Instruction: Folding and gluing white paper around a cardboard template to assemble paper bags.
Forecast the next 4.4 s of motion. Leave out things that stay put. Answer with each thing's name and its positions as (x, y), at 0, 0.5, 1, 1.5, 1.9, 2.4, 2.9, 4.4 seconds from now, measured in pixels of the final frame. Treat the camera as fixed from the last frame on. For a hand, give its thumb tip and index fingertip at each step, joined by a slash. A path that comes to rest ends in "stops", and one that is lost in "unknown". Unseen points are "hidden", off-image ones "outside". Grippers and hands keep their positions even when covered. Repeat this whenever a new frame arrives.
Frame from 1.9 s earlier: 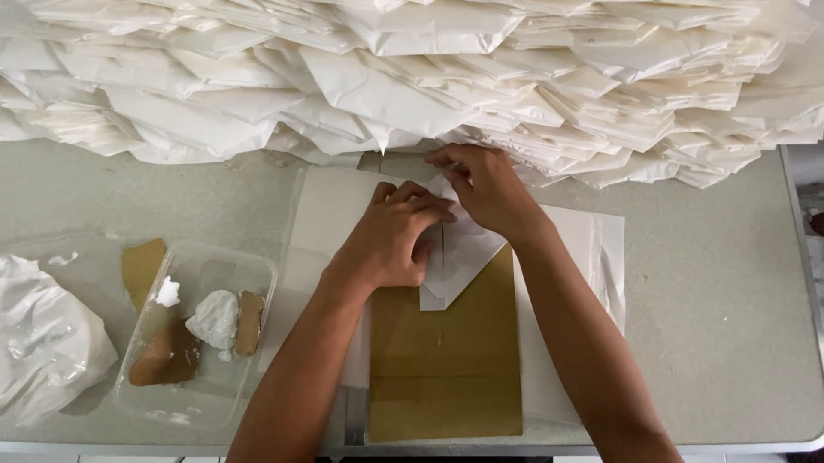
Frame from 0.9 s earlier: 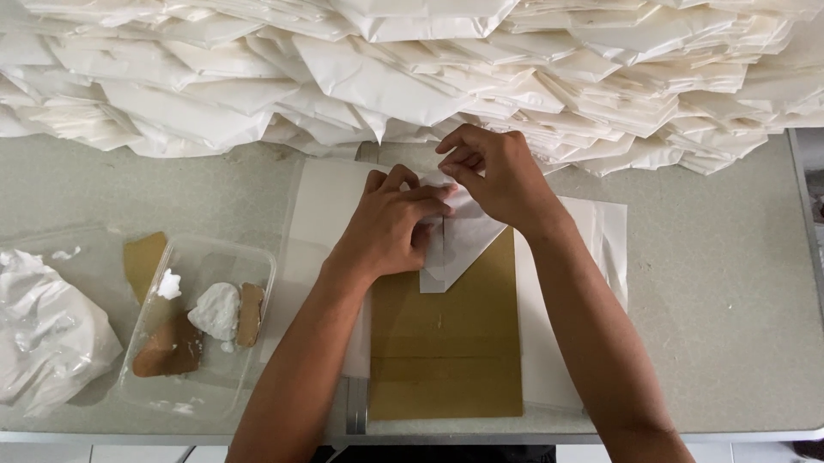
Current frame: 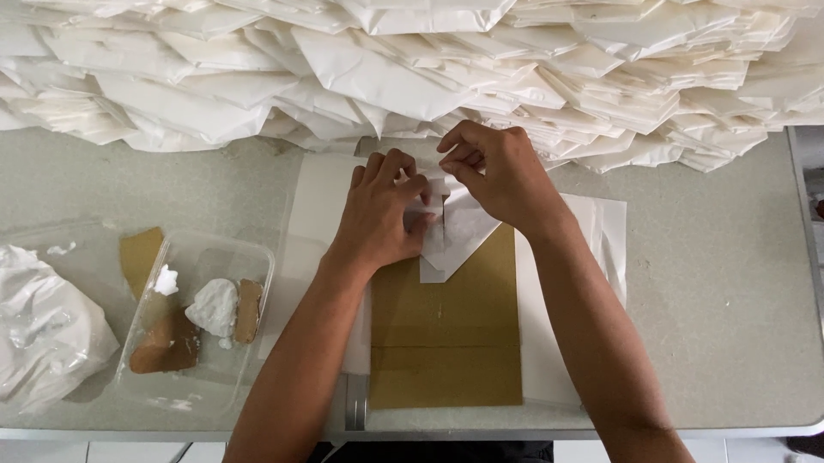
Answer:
left hand: (426, 217)/(422, 206) (425, 215)/(447, 207) (425, 214)/(442, 200) (421, 215)/(443, 195) (424, 215)/(415, 193) (415, 213)/(428, 204) (419, 237)/(433, 208) (398, 220)/(437, 194)
right hand: (450, 170)/(441, 153) (450, 160)/(446, 146) (449, 163)/(444, 147) (452, 184)/(443, 169) (450, 203)/(443, 188) (452, 202)/(440, 198) (461, 200)/(459, 193) (475, 198)/(474, 183)

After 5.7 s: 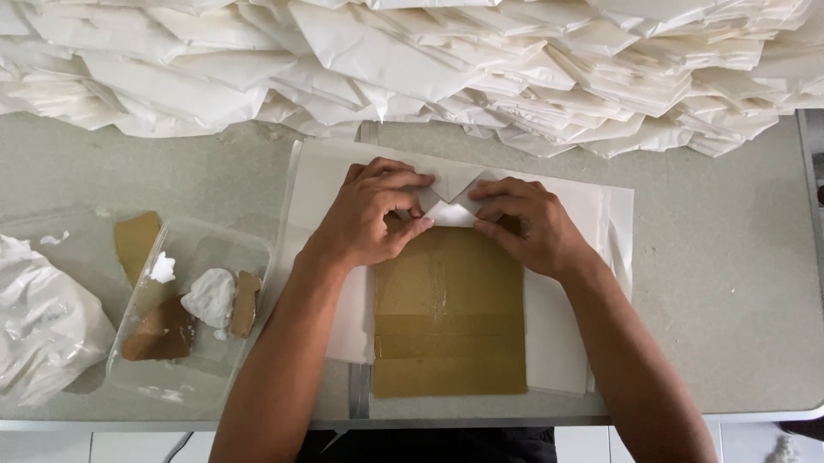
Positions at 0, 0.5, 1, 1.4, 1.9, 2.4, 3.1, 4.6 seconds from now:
white paper bag: (449, 202) (450, 198) (447, 197) (447, 192) (447, 191) (444, 181) (443, 184) (420, 204)
brown cardboard template: (449, 289) (449, 289) (449, 289) (449, 289) (449, 289) (449, 289) (441, 303) (436, 316)
left hand: (429, 223)/(415, 227) (426, 204)/(416, 209) (429, 204)/(416, 204) (430, 202)/(417, 194) (435, 226)/(430, 199) (411, 186)/(426, 173) (417, 181)/(426, 165) (401, 171)/(401, 181)
right hand: (477, 223)/(481, 222) (470, 210)/(482, 213) (467, 206)/(482, 214) (467, 211)/(452, 201) (450, 228)/(445, 189) (471, 196)/(466, 171) (458, 179)/(476, 167) (493, 184)/(505, 200)

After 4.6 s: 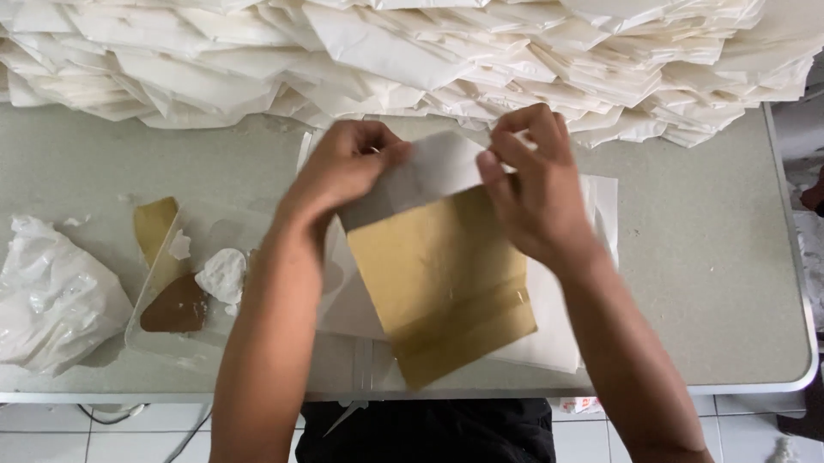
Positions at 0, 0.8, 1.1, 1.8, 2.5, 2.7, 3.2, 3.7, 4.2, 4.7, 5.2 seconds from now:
white paper bag: (422, 177) (383, 189) (397, 194) (424, 182) (414, 189) (410, 192) (408, 196) stops
brown cardboard template: (438, 270) (459, 288) (473, 292) (490, 272) (483, 275) (480, 272) stops
left hand: (405, 150)/(404, 161) (296, 112)/(286, 142) (308, 122)/(304, 145) (356, 103)/(368, 121) (368, 129)/(371, 128) (365, 148)/(355, 144) (355, 152)/(352, 149) (343, 147)/(349, 149) (340, 147)/(347, 153) (340, 150)/(352, 156) (339, 143)/(345, 147)
right hand: (486, 152)/(497, 170) (522, 211)/(538, 235) (538, 219)/(558, 247) (539, 191)/(535, 205) (521, 200)/(521, 215) (515, 201)/(518, 214) (509, 203)/(513, 216) (499, 210)/(511, 214) (495, 224)/(502, 200) (479, 223)/(504, 204) (477, 220)/(505, 204)

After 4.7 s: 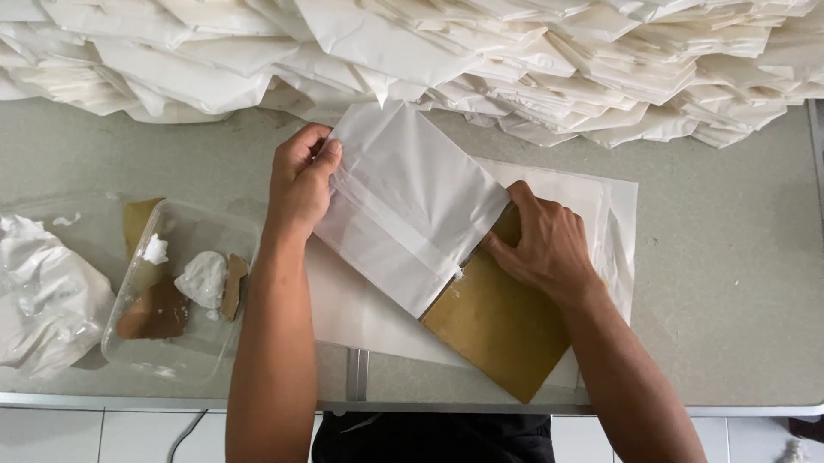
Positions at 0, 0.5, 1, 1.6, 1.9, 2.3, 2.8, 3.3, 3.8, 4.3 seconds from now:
white paper bag: (406, 206) (407, 204) (407, 203) (408, 199) (407, 200) (408, 201) (416, 203) (279, 191) (349, 133) (445, 268)
brown cardboard template: (479, 289) (476, 287) (480, 286) (481, 284) (481, 284) (484, 284) (503, 290) (500, 279) (474, 283) (470, 283)
left hand: (335, 151)/(348, 157) (333, 144)/(340, 148) (361, 157)/(351, 148) (358, 156)/(354, 144) (358, 157)/(353, 144) (348, 150)/(351, 146) (321, 143)/(322, 163) (142, 163)/(129, 167) (164, 106)/(172, 142) (438, 185)/(410, 190)
right hand: (483, 232)/(511, 209) (480, 227)/(512, 209) (489, 235)/(503, 191) (501, 228)/(512, 210) (494, 222)/(511, 212) (504, 229)/(509, 209) (548, 193)/(546, 198) (566, 238)/(574, 244) (530, 206)/(568, 236) (487, 175)/(474, 174)

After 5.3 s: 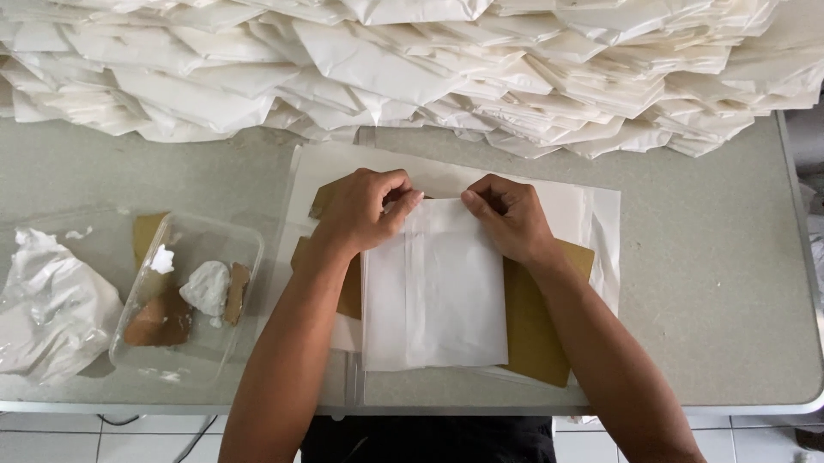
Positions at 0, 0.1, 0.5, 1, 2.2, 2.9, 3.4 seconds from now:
white paper bag: (434, 283) (433, 282) (439, 281) (427, 268) (413, 277) (423, 221) (413, 169)
left hand: (416, 195)/(401, 212) (414, 193)/(402, 210) (401, 184)/(409, 188) (381, 170)/(379, 185) (378, 177)/(380, 180) (380, 180)/(373, 189) (335, 157)/(333, 157)
right hand: (469, 192)/(465, 203) (473, 189)/(465, 203) (484, 184)/(474, 199) (493, 189)/(490, 180) (468, 220)/(471, 186) (488, 199)/(496, 175) (511, 189)/(502, 177)

